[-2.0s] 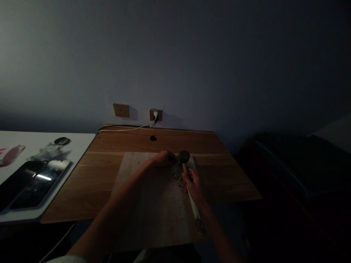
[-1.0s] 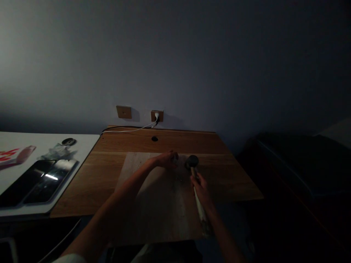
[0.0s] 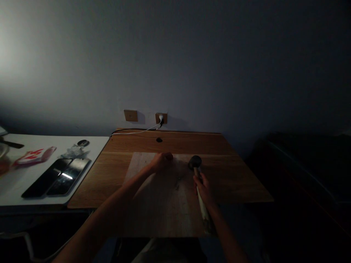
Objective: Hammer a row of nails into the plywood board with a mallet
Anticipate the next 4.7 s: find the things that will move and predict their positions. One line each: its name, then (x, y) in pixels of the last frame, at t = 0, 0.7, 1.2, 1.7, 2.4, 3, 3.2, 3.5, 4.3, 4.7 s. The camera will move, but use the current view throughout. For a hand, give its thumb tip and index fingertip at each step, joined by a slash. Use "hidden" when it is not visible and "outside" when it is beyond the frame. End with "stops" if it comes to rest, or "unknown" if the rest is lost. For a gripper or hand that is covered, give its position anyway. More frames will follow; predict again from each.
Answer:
rubber mallet with pale handle: (200, 186) (200, 186) (184, 179) (190, 181) (198, 185) (196, 185) (190, 183) (181, 178) (190, 178) (208, 184)
left hand: (168, 161)/(171, 160) (171, 164)/(172, 160) (171, 164)/(171, 163) (172, 167)/(174, 162) (165, 163)/(167, 164) (164, 162)/(168, 163) (165, 162)/(169, 160) (164, 164)/(168, 156) (165, 163)/(168, 156) (190, 182)/(191, 183)
right hand: (194, 175)/(194, 173) (193, 174)/(194, 175) (178, 169)/(178, 170) (183, 170)/(184, 172) (192, 174)/(193, 177) (189, 174)/(190, 177) (183, 173)/(184, 176) (175, 169)/(175, 172) (184, 168)/(184, 170) (202, 172)/(203, 175)

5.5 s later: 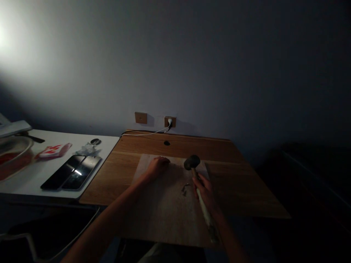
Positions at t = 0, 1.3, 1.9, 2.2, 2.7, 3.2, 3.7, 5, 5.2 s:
rubber mallet with pale handle: (198, 188) (181, 181) (206, 186) (205, 188) (203, 190) (192, 194) (191, 194) (177, 181) (177, 181)
small metal nail: hidden hidden hidden hidden (176, 171) (170, 168) (163, 161) stops
left hand: (166, 165)/(170, 163) (166, 166)/(170, 159) (185, 192)/(189, 194) (183, 188)/(184, 189) (172, 177)/(176, 178) (164, 174)/(172, 174) (158, 164)/(163, 162) (160, 167)/(165, 156) (161, 167)/(165, 156)
right hand: (192, 177)/(193, 182) (174, 173)/(174, 174) (200, 174)/(200, 176) (198, 177)/(199, 180) (197, 178)/(197, 181) (184, 183)/(184, 186) (182, 184)/(182, 185) (169, 172)/(169, 174) (169, 173)/(168, 174)

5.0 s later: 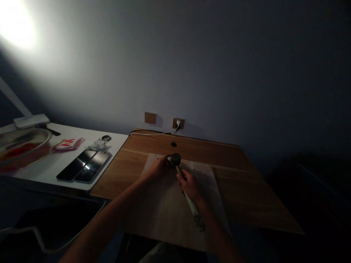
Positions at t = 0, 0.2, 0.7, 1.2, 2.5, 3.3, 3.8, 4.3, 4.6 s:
rubber mallet with pale handle: (184, 183) (183, 183) (184, 182) (216, 186) (183, 181) (184, 181) (213, 185) (210, 186) (197, 188)
small metal nail: hidden hidden hidden hidden hidden hidden hidden (185, 173) (160, 161)
left hand: (167, 167)/(172, 157) (167, 167)/(172, 157) (167, 167)/(172, 157) (188, 191)/(192, 192) (163, 165)/(168, 161) (166, 168)/(166, 159) (207, 201)/(206, 199) (181, 179)/(186, 180) (156, 164)/(161, 162)
right hand: (176, 173)/(175, 175) (176, 173)/(175, 175) (176, 173)/(175, 173) (208, 173)/(210, 177) (175, 172)/(175, 174) (178, 170)/(177, 170) (207, 171)/(207, 175) (203, 172)/(203, 175) (191, 175)/(190, 178)

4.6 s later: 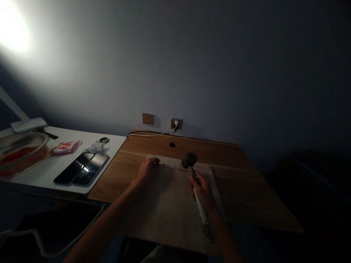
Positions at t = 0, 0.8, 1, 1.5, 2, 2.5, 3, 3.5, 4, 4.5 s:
rubber mallet with pale handle: (196, 188) (170, 179) (169, 179) (182, 194) (191, 201) (191, 202) (185, 195) (181, 196) stops
plywood board: (176, 199) (176, 199) (176, 199) (176, 199) (176, 199) (176, 199) (176, 199) (176, 199) (223, 197) (240, 198)
left hand: (155, 165)/(159, 162) (157, 165)/(159, 157) (157, 165)/(158, 156) (157, 166)/(159, 158) (157, 166)/(159, 159) (137, 188)/(139, 181) (137, 194)/(139, 188) (142, 198)/(143, 191) (192, 217)/(196, 204) (220, 232)/(224, 215)
right hand: (189, 175)/(189, 178) (162, 170)/(161, 172) (162, 170)/(161, 172) (180, 178)/(179, 181) (190, 199)/(190, 196) (195, 211)/(193, 201) (185, 216)/(181, 200) (221, 217)/(216, 208) (273, 227)/(268, 220) (301, 232)/(301, 229)

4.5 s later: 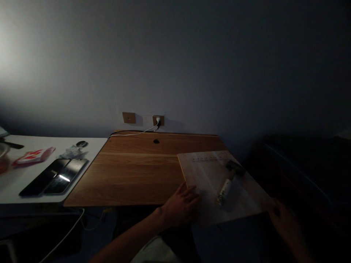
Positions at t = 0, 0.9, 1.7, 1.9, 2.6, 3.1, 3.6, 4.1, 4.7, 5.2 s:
plywood board: (218, 183) (173, 188) (159, 194) stops
small metal nail: (227, 159) (227, 159) (227, 159) (227, 159) (176, 163) (180, 155) hidden hidden hidden hidden
small metal nail: (220, 159) (220, 159) (220, 159) (220, 159) (220, 159) (220, 159) (171, 163) (174, 152) hidden hidden
small metal nail: (214, 159) (214, 159) (214, 159) (214, 159) (214, 159) (214, 159) (214, 159) (214, 159) (165, 162) (164, 156)
small metal nail: (194, 160) (194, 160) (194, 160) (194, 160) (194, 160) (194, 160) (142, 162) (144, 160) hidden hidden
small metal nail: (189, 161) (189, 161) (189, 161) (189, 161) (137, 162) (136, 157) hidden hidden hidden hidden
left hand: (199, 215)/(203, 200) (133, 206)/(140, 203) (134, 168)/(136, 163) (138, 165)/(140, 160) (136, 164)/(138, 163) (136, 154)/(135, 156) (140, 166)/(143, 164) (145, 161)/(143, 163) (139, 165)/(140, 163) (136, 154)/(136, 159)
right hand: (266, 203)/(267, 201) (227, 214)/(224, 211) (187, 167)/(184, 166) (180, 162)/(178, 162) (178, 163)/(176, 164) (181, 146)/(179, 151) (170, 163)/(171, 164) (173, 146)/(173, 152) (162, 162)/(164, 162) (162, 155)/(163, 157)

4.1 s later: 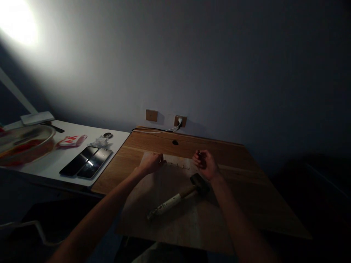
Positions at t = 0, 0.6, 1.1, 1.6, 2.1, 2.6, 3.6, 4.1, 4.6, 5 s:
small metal nail: (184, 167) (183, 165) (183, 159) hidden hidden hidden hidden hidden hidden hidden
small metal nail: (178, 165) (178, 165) (178, 165) (178, 164) (184, 156) hidden hidden hidden hidden hidden
left hand: (164, 161)/(161, 162) (158, 164)/(158, 162) (158, 153)/(157, 158) (166, 163)/(166, 163) (167, 164)/(167, 164) (162, 155)/(160, 160) (162, 162)/(166, 164) (162, 162)/(165, 164) unknown
right hand: (197, 151)/(196, 157) (181, 165)/(183, 166) (183, 158)/(184, 161) (176, 162)/(179, 164) (183, 151)/(180, 157) (171, 164)/(172, 164) (153, 164)/(153, 168) (150, 160)/(151, 168) (159, 169)/(159, 171) (157, 198)/(158, 196)

